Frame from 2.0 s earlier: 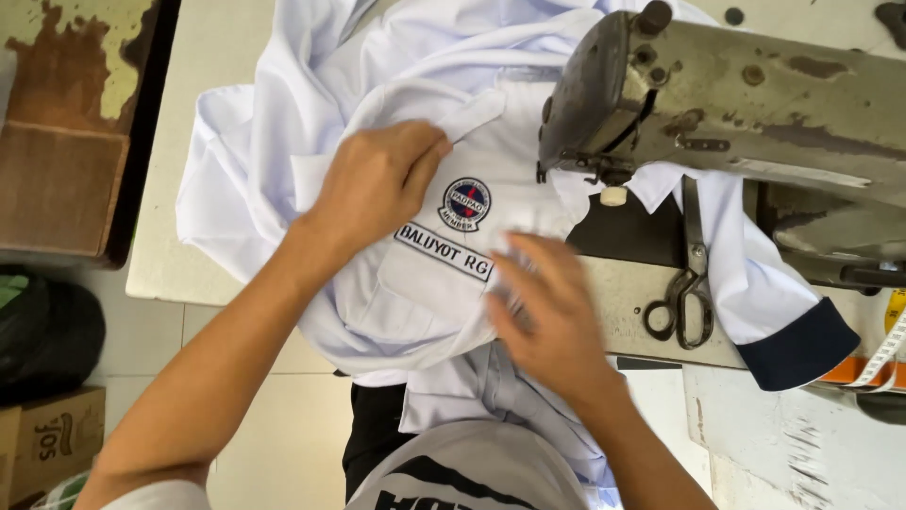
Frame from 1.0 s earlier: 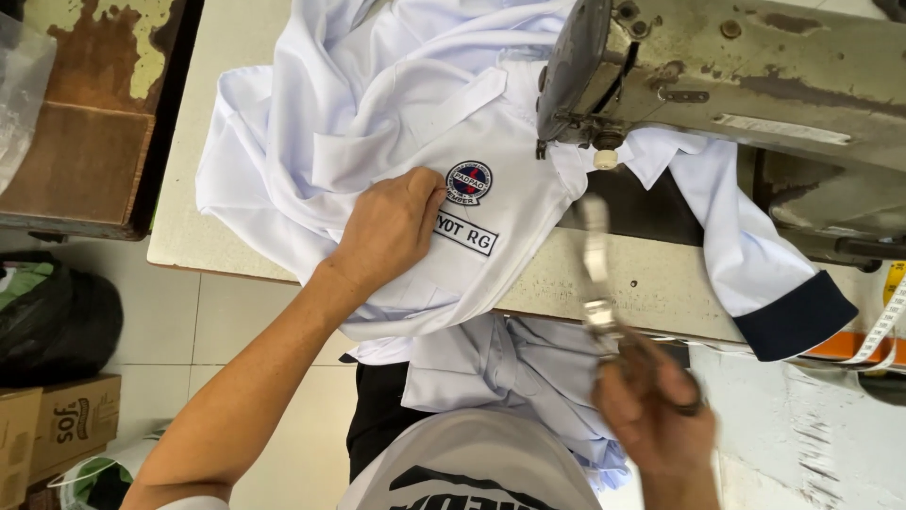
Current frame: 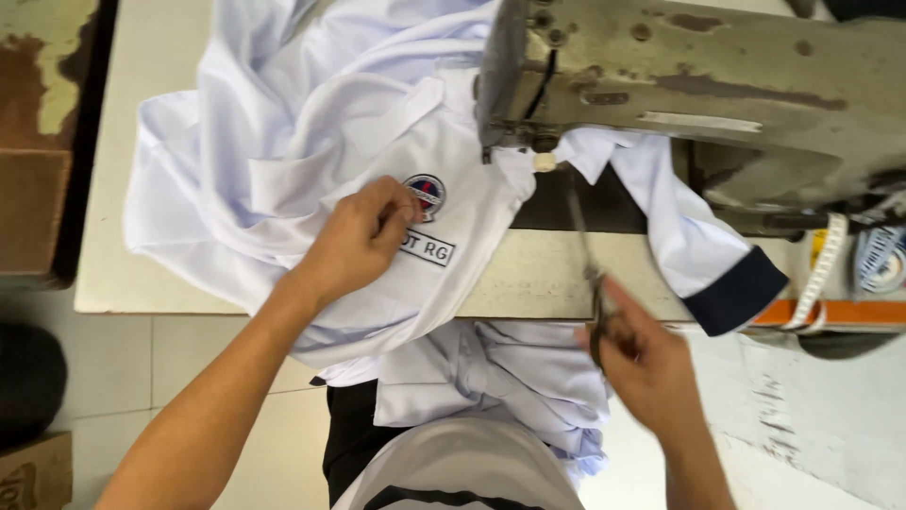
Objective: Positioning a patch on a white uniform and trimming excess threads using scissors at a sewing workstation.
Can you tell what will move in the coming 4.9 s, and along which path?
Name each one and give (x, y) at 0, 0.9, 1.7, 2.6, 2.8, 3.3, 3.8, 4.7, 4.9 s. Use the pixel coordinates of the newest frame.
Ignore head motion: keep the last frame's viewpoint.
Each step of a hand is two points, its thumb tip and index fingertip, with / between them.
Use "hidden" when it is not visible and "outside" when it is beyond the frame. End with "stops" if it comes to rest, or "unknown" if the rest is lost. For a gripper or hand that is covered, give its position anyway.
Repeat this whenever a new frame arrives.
large metal tailor's scissors: (593, 276) (644, 223) stops
left hand: (405, 211)/(413, 218) (341, 363)/(349, 359) (386, 207)/(381, 212) (404, 197)/(401, 201) (413, 194)/(409, 197) (408, 198)/(406, 198) (418, 209)/(420, 209) (469, 288)/(444, 218) (432, 232)/(429, 217)
right hand: (586, 340)/(603, 278) (442, 221)/(423, 176) (460, 251)/(449, 224) (448, 240)/(436, 212) (448, 240)/(436, 212) (448, 240)/(436, 212) (447, 242)/(439, 219) (502, 267)/(489, 238) (503, 302)/(485, 284)

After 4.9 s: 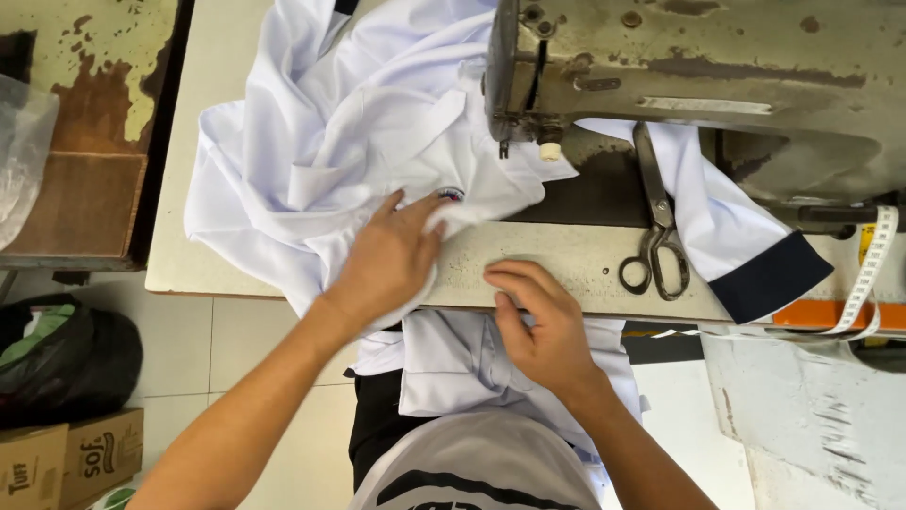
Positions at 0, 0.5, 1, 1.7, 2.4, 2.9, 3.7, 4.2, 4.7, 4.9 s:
white uniform shirt with patches: (361, 144) (354, 150) (338, 150) (336, 153) (331, 153) (331, 151) (336, 152) (337, 150) (334, 154) (333, 157)
large metal tailor's scissors: (660, 220) (660, 220) (660, 220) (597, 292) (457, 295) (459, 292) (478, 307) (462, 295) (479, 302) (580, 302)
left hand: (439, 223)/(439, 210) (387, 181)/(396, 184) (422, 228)/(423, 210) (388, 213)/(396, 216) (371, 200)/(381, 211) (373, 202)/(382, 210) (420, 195)/(410, 211) (408, 189)/(409, 195) (410, 198)/(409, 202) (478, 347)/(487, 337)
right hand: (502, 290)/(484, 271) (439, 235)/(428, 197) (555, 262)/(566, 224) (625, 324)/(594, 292) (503, 306)/(455, 289) (501, 312)/(455, 287) (523, 325)/(471, 309) (507, 307)/(457, 293) (509, 329)/(482, 296) (587, 360)/(590, 299)

